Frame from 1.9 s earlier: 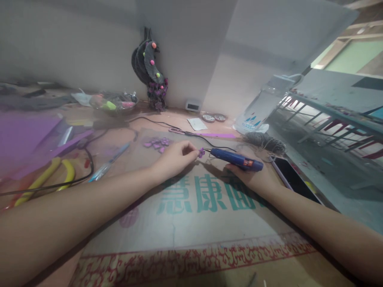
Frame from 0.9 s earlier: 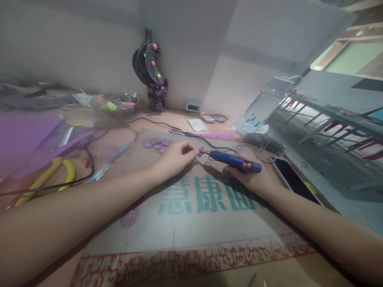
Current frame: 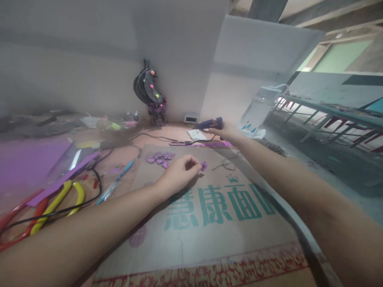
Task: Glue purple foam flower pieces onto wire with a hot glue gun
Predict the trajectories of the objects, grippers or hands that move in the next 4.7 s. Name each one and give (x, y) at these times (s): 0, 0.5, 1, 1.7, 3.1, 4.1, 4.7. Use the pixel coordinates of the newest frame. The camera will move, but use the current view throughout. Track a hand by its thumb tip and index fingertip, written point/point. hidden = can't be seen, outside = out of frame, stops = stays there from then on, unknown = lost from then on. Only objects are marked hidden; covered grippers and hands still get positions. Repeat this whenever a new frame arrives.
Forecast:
purple foam flower: (203, 166) (203, 165) (204, 166) (204, 165) (217, 155) (214, 162) (211, 170)
short thin wire piece: (224, 166) (224, 166) (216, 168) (211, 172) (220, 172) (212, 172) (212, 169)
left hand: (201, 166)/(199, 170) (201, 165)/(198, 169) (202, 166)/(199, 170) (202, 164)/(200, 169) (212, 174)/(218, 180) (208, 180)/(204, 181) (209, 180)/(202, 182)
right hand: (209, 132)/(210, 128) (219, 130)/(222, 124) (218, 166)/(216, 168) (218, 174)/(211, 176) (220, 158)/(220, 161) (216, 165)/(215, 166) (214, 169)/(213, 172)

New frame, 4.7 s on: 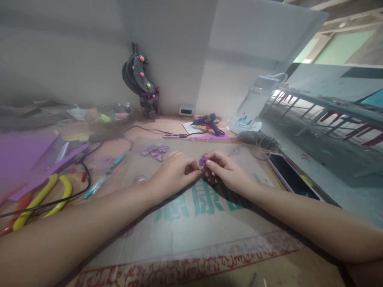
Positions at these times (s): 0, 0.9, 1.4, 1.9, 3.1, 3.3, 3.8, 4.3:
purple foam flower: (203, 162) (194, 151) (200, 164) stops
left hand: (201, 172)/(195, 174) (194, 154)/(192, 156) (199, 163)/(201, 162) (199, 165)/(203, 162) (198, 165)/(203, 162) (197, 165)/(201, 163) (197, 162)/(197, 164) (197, 159)/(200, 163)

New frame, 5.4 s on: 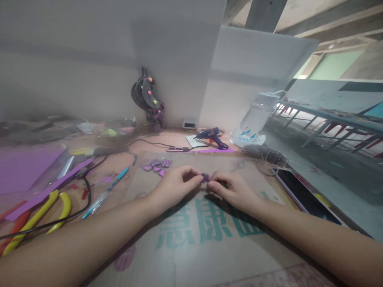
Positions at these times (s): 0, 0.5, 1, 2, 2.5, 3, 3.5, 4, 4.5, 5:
short thin wire piece: (206, 186) (206, 186) (206, 186) (212, 176) hidden hidden hidden hidden hidden hidden
left hand: (202, 177)/(202, 181) (203, 181)/(204, 185) (201, 176)/(202, 180) (205, 181)/(206, 184) (205, 181)/(207, 181) (205, 179)/(205, 185) (205, 179)/(205, 187) (204, 176)/(203, 188) (196, 165)/(193, 176) (204, 181)/(205, 183)
right hand: (209, 181)/(209, 188) (211, 176)/(210, 183) (208, 182)/(203, 169) (208, 178)/(205, 179) (207, 178)/(211, 182) (206, 180)/(209, 183) (206, 181)/(209, 184) (206, 181)/(209, 187) (209, 177)/(212, 184) (209, 177)/(211, 183)

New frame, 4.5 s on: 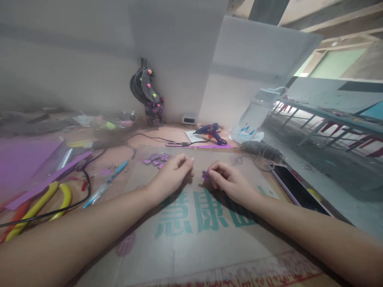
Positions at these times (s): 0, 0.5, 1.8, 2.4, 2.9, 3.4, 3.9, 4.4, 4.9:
left hand: (195, 159)/(192, 170) (202, 175)/(203, 177) (202, 172)/(201, 177) (204, 176)/(203, 180) (204, 174)/(202, 179) (201, 170)/(202, 176) (201, 171)/(202, 178) (199, 166)/(199, 177) (202, 171)/(201, 177)

